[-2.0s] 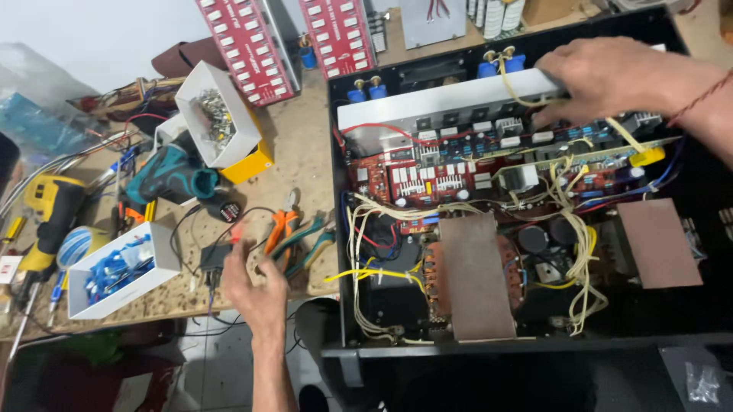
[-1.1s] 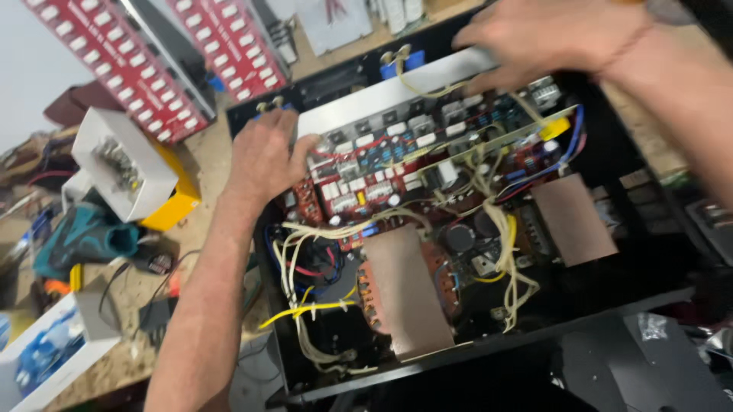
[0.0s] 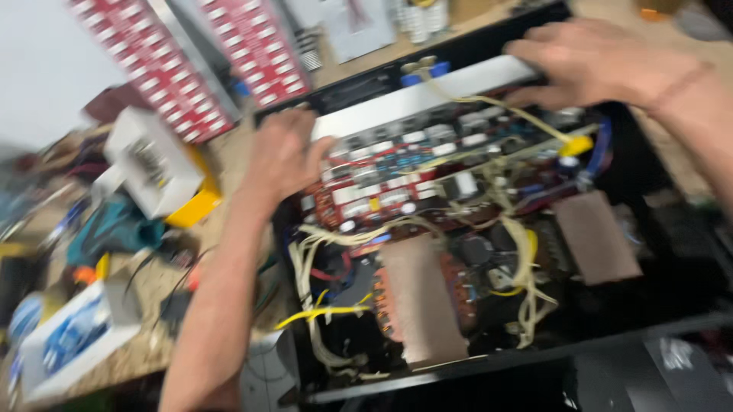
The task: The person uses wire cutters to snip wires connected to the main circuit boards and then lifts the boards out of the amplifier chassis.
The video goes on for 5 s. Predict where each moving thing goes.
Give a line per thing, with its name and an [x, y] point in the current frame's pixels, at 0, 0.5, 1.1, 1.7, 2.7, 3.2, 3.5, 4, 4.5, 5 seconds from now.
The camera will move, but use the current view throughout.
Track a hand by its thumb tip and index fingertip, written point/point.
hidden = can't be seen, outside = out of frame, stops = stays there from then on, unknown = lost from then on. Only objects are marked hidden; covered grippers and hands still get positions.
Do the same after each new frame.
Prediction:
circuit board with long aluminium heatsink: [429, 105] [405, 123] stops
teal-handled pliers: [260, 279] [260, 279] [260, 279] [260, 279] [260, 279] [260, 279] [260, 279] [257, 280] [177, 261] [251, 185]
red wire: [324, 152] [323, 155] [357, 177] [333, 151] [386, 173] [331, 172] stops
left hand: [335, 136]/[310, 137] [173, 108]/[196, 96] [281, 188]/[277, 163] [269, 169]/[264, 153] [360, 214]/[340, 231] [195, 156]/[200, 153] [149, 304]/[155, 288] [268, 309]/[253, 292] [191, 293]/[172, 299] [267, 206]/[253, 196]
right hand: [515, 104]/[522, 63] [356, 179]/[345, 152] [353, 191]/[376, 200] [361, 147]/[352, 149] [466, 120]/[432, 115] [439, 152]/[417, 133] unknown

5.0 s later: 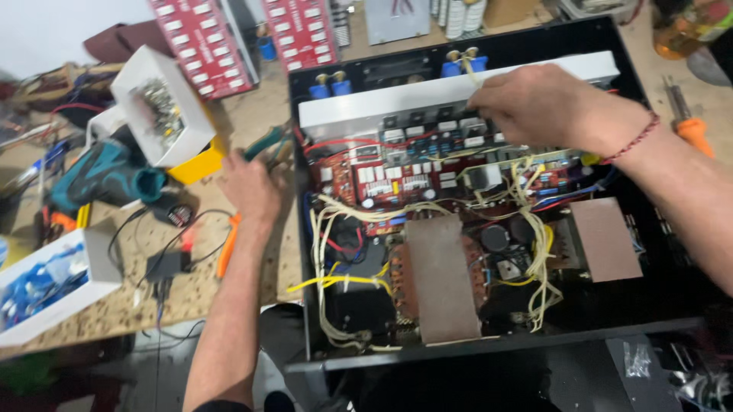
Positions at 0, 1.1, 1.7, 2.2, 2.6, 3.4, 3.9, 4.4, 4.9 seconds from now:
orange-handled wire cutters: [230, 240] [230, 240] [230, 240] hidden hidden [249, 213] [189, 207] outside [547, 14]
cream wire with yellow connector: [471, 73] [471, 73] [471, 73] [471, 73] [578, 85] [519, 105] [543, 100] [555, 108] [523, 82]
red wire: [366, 142] [453, 97] [485, 96] [485, 96] [485, 96] [485, 96] [485, 96] [485, 96] hidden
left hand: [280, 171]/[267, 160] [413, 104]/[394, 124] [502, 74]/[498, 93] [383, 61]/[403, 45] [329, 174]/[336, 205] [265, 217]/[237, 190] [186, 194]/[193, 196] outside [458, 69]/[458, 72]
right hand: [493, 109]/[471, 103] [577, 81]/[576, 83] [591, 106]/[619, 123] [579, 126]/[594, 139] [568, 147]/[563, 157] [583, 168]/[565, 139] [563, 150]/[564, 126] [536, 52]/[533, 42] [587, 20]/[588, 13]

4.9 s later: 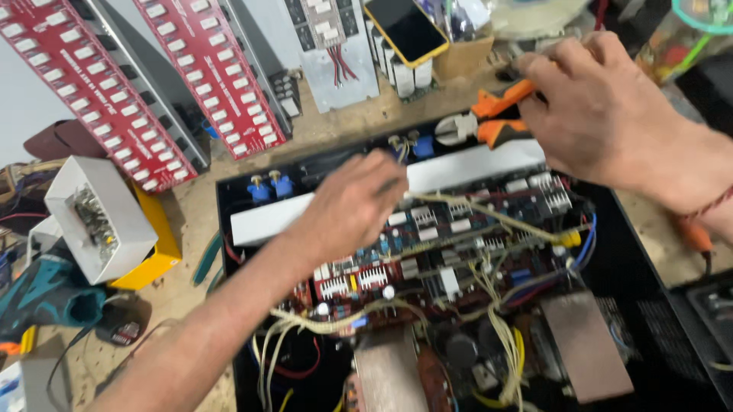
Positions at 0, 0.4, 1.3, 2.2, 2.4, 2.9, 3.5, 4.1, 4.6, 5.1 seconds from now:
orange-handled wire cutters: [495, 117] [454, 126] [434, 130] [442, 133] [438, 136] [445, 132] [466, 118] [430, 129] stops
cream wire with yellow connector: [475, 207] [458, 201] [457, 201] [457, 202] [458, 202] stops
left hand: [402, 189]/[405, 188] [400, 192]/[396, 184] [396, 189]/[397, 183] [393, 190]/[396, 188] [395, 190]/[399, 188] [397, 190]/[400, 190] [390, 191]/[402, 188] stops
right hand: [541, 118]/[542, 108] [496, 103]/[508, 109] [467, 91]/[480, 99] [493, 104]/[489, 102] [483, 110]/[494, 118] [461, 95]/[487, 93] [489, 75]/[512, 88] [456, 102]/[456, 70] [473, 103]/[478, 81] [480, 101]/[485, 125]

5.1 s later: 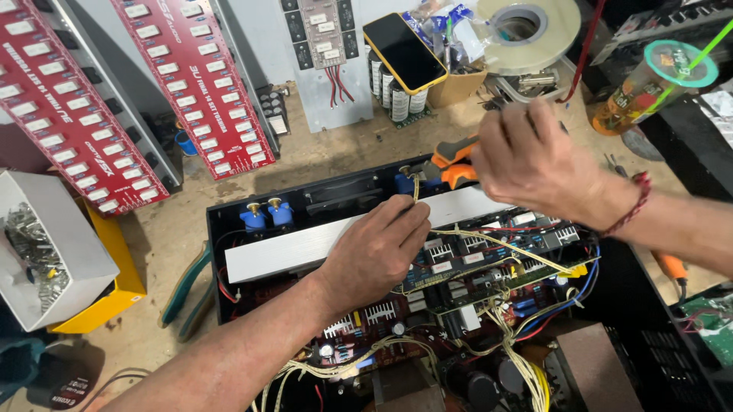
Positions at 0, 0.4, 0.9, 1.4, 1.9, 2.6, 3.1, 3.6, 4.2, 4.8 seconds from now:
circuit board with long aluminium heatsink: [435, 229] [435, 229] [435, 229] [435, 229] [435, 229] [435, 229] [434, 238] [443, 242] [423, 237] [432, 238]
orange-handled wire cutters: [456, 162] [473, 163] [454, 150] [447, 156] [479, 143] [720, 265] outside outside outside outside
black amplifier chassis: [450, 309] [450, 309] [450, 309] [450, 309] [450, 309] [450, 309] [450, 309] [450, 309] [431, 329] [437, 330]
cream wire with yellow connector: [487, 237] [488, 237] [488, 241] [488, 240] [503, 248] [513, 257] [509, 241] stops
left hand: [417, 229]/[422, 226] [436, 243]/[432, 235] [430, 233]/[421, 240] [432, 233]/[421, 240] [435, 255]/[435, 267] [393, 335]/[423, 333] [409, 248]/[398, 206] [431, 260]/[379, 232] [402, 255]/[366, 224] [425, 246]/[379, 213]
right hand: [506, 134]/[509, 158] [489, 124]/[509, 136] [475, 118]/[469, 89] [468, 122]/[465, 111] [502, 124]/[522, 134] [722, 272]/[683, 254] outside outside outside [706, 355]/[704, 384]

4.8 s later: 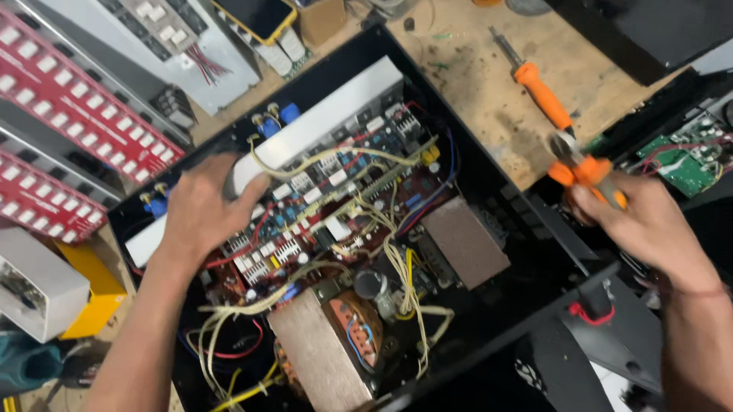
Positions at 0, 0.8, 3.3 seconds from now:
circuit board with long aluminium heatsink: [286, 169] [284, 165] [260, 144]
orange-handled wire cutters: [586, 175] hidden [470, 142]
left hand: [265, 178]/[235, 164] [278, 162]/[228, 172] unknown
right hand: [571, 190]/[578, 216] [513, 143]/[514, 131] [599, 273]/[578, 286]

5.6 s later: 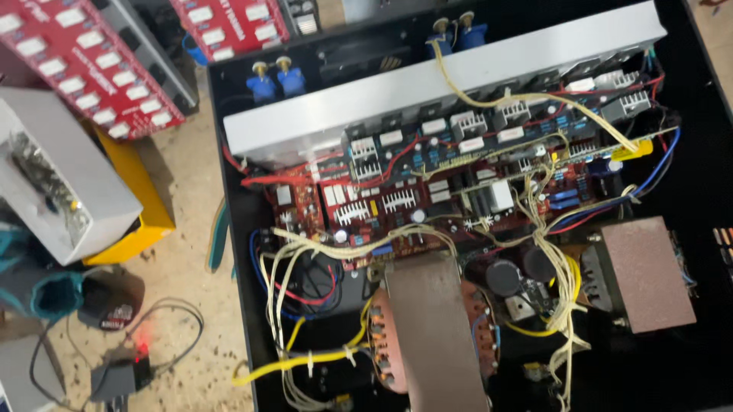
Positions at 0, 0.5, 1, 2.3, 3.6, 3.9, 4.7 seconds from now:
circuit board with long aluminium heatsink: [452, 103] [452, 103] [452, 103] [504, 80] [449, 111] [458, 117] [470, 96]
black amplifier chassis: hidden [485, 195] [498, 226] [492, 211] [486, 196] stops
red wire: [366, 177] [366, 177] [366, 177] [366, 177] [343, 179] [351, 156] hidden

